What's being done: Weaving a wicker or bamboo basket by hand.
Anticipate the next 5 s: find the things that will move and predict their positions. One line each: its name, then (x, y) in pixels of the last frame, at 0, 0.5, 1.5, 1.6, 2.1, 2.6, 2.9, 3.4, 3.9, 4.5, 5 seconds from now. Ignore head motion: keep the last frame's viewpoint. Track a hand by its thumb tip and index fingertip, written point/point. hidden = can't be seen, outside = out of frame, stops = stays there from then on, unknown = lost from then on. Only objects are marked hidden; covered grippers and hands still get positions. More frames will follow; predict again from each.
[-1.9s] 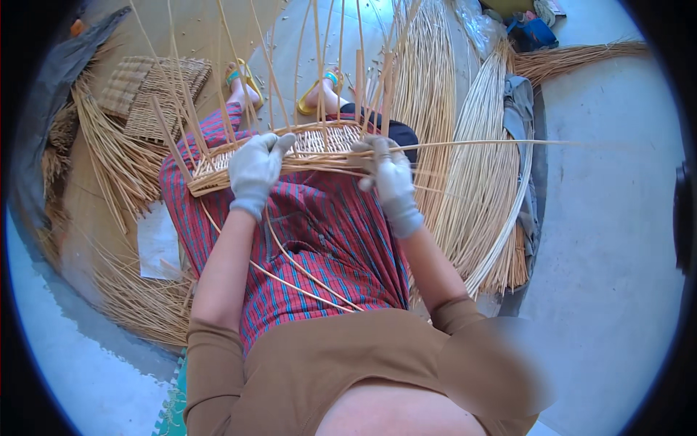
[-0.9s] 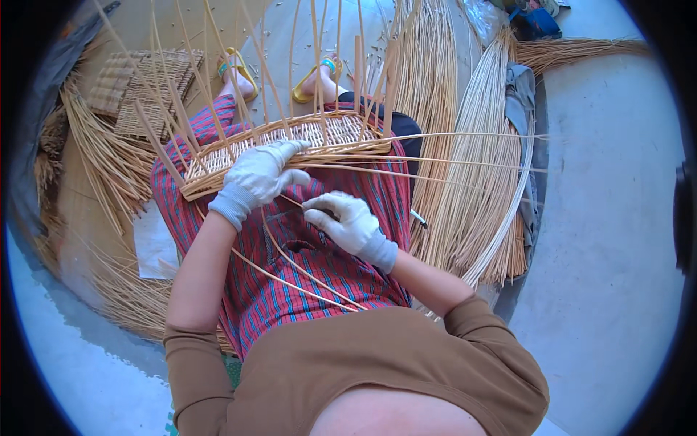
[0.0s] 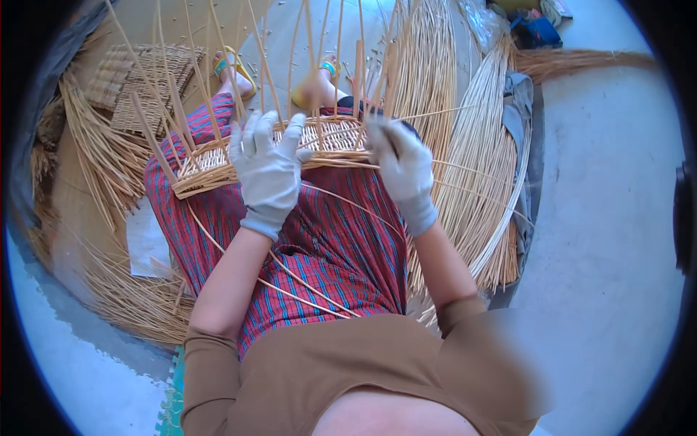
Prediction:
unfinished wicker basket: (281, 150) (277, 155) (276, 151) (272, 152) (277, 151) (278, 152) (283, 148) (286, 146) (287, 146) (301, 141) (301, 137)
bunch of long wicker strands: (419, 153) (413, 155) (392, 158) (395, 156) (428, 147) (433, 152) (410, 150) (458, 159) (459, 136) (458, 132) (451, 124)
left hand: (307, 147)/(298, 116) (322, 163)/(323, 145) (325, 150)/(322, 142) (327, 150)/(325, 135) (354, 135)/(342, 126) (355, 162)/(341, 154) (352, 159)/(345, 136) (338, 160)/(351, 137) (352, 153)/(354, 130) (371, 142)/(376, 129) (376, 157)/(372, 135)
right hand: (371, 137)/(371, 118) (308, 77)/(308, 80) (362, 54)/outside (392, 39)/outside (310, 44)/(315, 46) (329, 69)/(330, 60) (419, 93)/(419, 79) (351, 89)/(400, 36) (369, 152)/(384, 128) (388, 146)/(387, 137) (391, 159)/(383, 152)

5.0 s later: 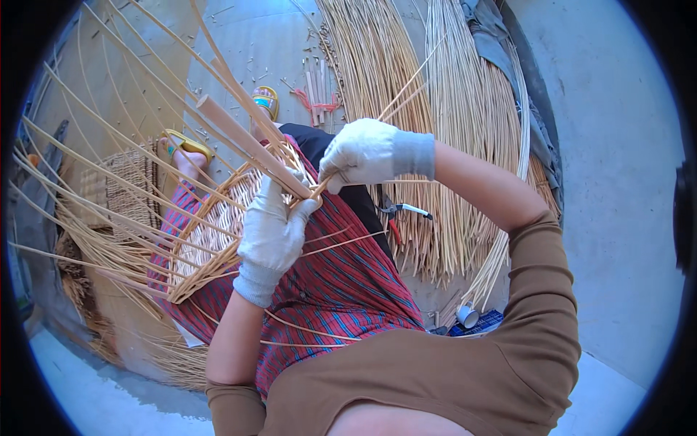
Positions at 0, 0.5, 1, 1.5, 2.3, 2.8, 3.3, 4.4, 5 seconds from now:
unfinished wicker basket: (231, 220) (225, 222) (195, 266) (174, 199) (219, 246) (219, 243) (214, 250) (221, 241) (222, 238)
bunch of long wicker strands: (394, 109) (340, 157) (257, 213) (356, 124) (283, 206) (325, 240) (329, 268) (273, 227) (249, 178)
left hand: (314, 199)/(300, 178) (310, 199)/(297, 175) (268, 264)/(232, 242) (226, 303)/(195, 253) (214, 262)/(208, 252) (226, 264)/(213, 265) (222, 259)/(210, 264) (224, 261)/(208, 270) (218, 251)/(209, 265)
right hand: (337, 189)/(328, 181) (296, 163)/(249, 104) (268, 169)/(251, 128) (284, 117)/(270, 97) (256, 276)/(235, 269) (215, 233)/(199, 204) (236, 289)/(197, 241) (231, 191)/(229, 157) (250, 223)/(228, 201)

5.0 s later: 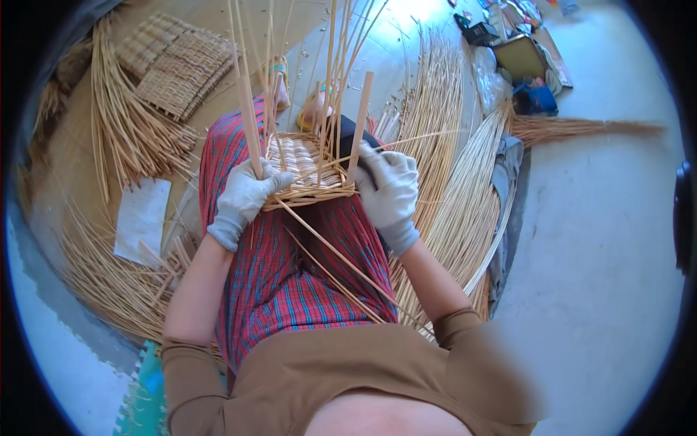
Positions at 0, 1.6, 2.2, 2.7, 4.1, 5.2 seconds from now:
unfinished wicker basket: (305, 169) (300, 165) (300, 161) (296, 159) (278, 158) (287, 146)
bunch of long wicker strands: (397, 147) (407, 170) (419, 186) (413, 132) (425, 143) (443, 129)
left hand: (290, 177)/(266, 181) (292, 191)/(311, 162) (301, 203)/(314, 170) (297, 182)/(304, 146) (222, 124)/(234, 132) (313, 119)/(312, 139)
right hand: (357, 174)/(366, 147) (361, 181)/(369, 164) (312, 121)/(343, 79) (331, 174)/(336, 137) (318, 168)/(331, 140) (332, 147)/(331, 142)

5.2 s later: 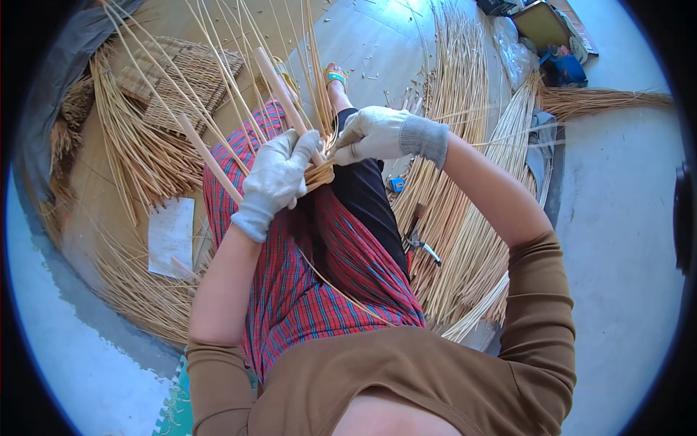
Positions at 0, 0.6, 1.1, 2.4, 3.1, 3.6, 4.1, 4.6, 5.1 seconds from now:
unfinished wicker basket: (292, 163) (290, 159) (274, 168) (324, 177) stops
bunch of long wicker strands: (463, 125) (418, 127) (324, 147) (373, 221) (373, 222) (382, 218) (376, 215) (380, 226) (382, 206)
left hand: (314, 132)/(318, 151) (321, 175)/(312, 155) (237, 203)/(231, 197) (240, 205)/(239, 195) (242, 190)/(242, 188) (245, 199)/(241, 180) (252, 206)/(263, 179) (254, 198)/(262, 181) (249, 179)/(261, 178)
right hand: (340, 158)/(340, 150) (315, 157)/(289, 91) (320, 169)/(322, 113) (291, 220)/(290, 203) (288, 178)/(275, 149) (269, 201)/(256, 161) (329, 191)/(334, 172) (295, 145)/(280, 105) (284, 198)/(294, 154)

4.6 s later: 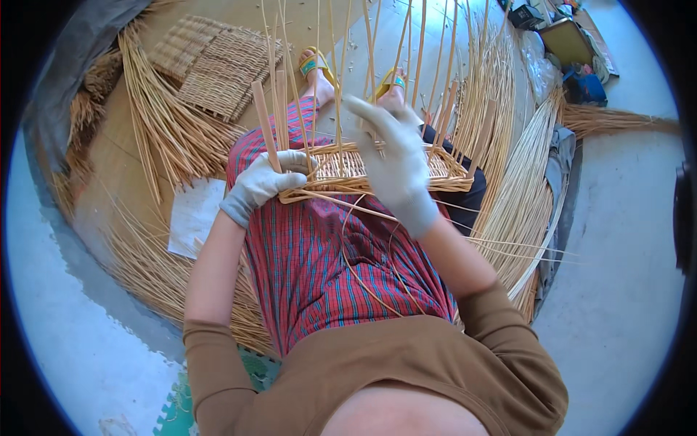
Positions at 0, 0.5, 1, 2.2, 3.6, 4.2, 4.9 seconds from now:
unfinished wicker basket: (375, 172) (375, 170) (377, 170) (363, 179) (371, 170) stops
red-handled pruning shears: hidden hidden hidden hidden (452, 251) (405, 198) (395, 198)
bunch of long wicker strands: (436, 218) (429, 202) (438, 196) (452, 215) (452, 196) (415, 262) (397, 273)
left hand: (305, 182)/(312, 166) (306, 162)/(312, 164) (330, 183)/(343, 149) (327, 201)/(345, 175) (421, 182)/(427, 166) (402, 244)/(420, 232) (390, 250)/(411, 238)
right hand: (361, 135)/(355, 94) (335, 185)/(350, 143) (348, 181)/(351, 160) (381, 118)/(407, 81) (446, 246)/(448, 243) (405, 217)/(421, 177) (398, 219)/(414, 178)

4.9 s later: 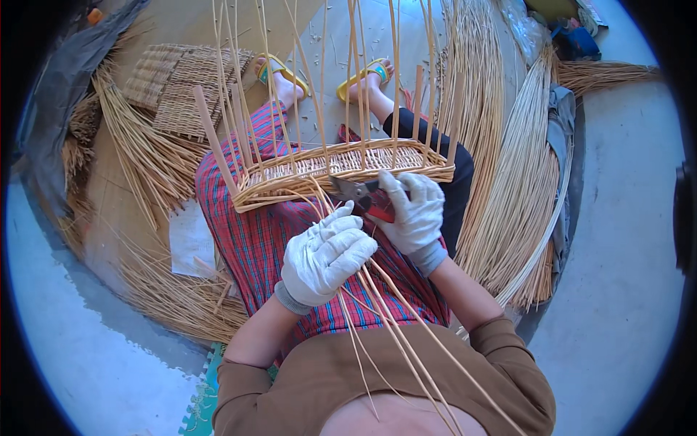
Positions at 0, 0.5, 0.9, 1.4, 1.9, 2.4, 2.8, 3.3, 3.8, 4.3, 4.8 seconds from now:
unfinished wicker basket: (342, 171) (342, 171) (342, 171) (342, 171) (342, 171) (342, 171) (342, 171) (339, 145) (326, 152) (317, 146) (319, 144)
red-handled pruning shears: (366, 197) (365, 188) (344, 182) (323, 202) (379, 219) (422, 226) (434, 213) (364, 293) (306, 152) (292, 149) (294, 143)
bunch of long wicker strands: (366, 283) (393, 263) (387, 270) (371, 264) (380, 279) (393, 261) (382, 203) (285, 63) (299, 15) (311, 46) (176, 49)
left hand: (359, 259)/(376, 245) (376, 245)/(391, 231) (376, 247)/(391, 239) (358, 268)/(351, 248) (365, 275)/(369, 258) (369, 256)/(383, 240) (349, 199)/(363, 173) (287, 82)/(283, 72) (266, 93)/(262, 91) (284, 99)/(274, 99) (200, 76)/(213, 88)
right hand: (377, 217)/(384, 172) (378, 203)/(378, 167) (366, 202)/(361, 169) (339, 220)/(332, 176) (368, 242)/(372, 211) (419, 235)/(404, 235) (428, 224)/(416, 216) (382, 320)/(363, 290) (318, 178)/(329, 133) (299, 175)/(308, 133) (304, 166)/(313, 133)

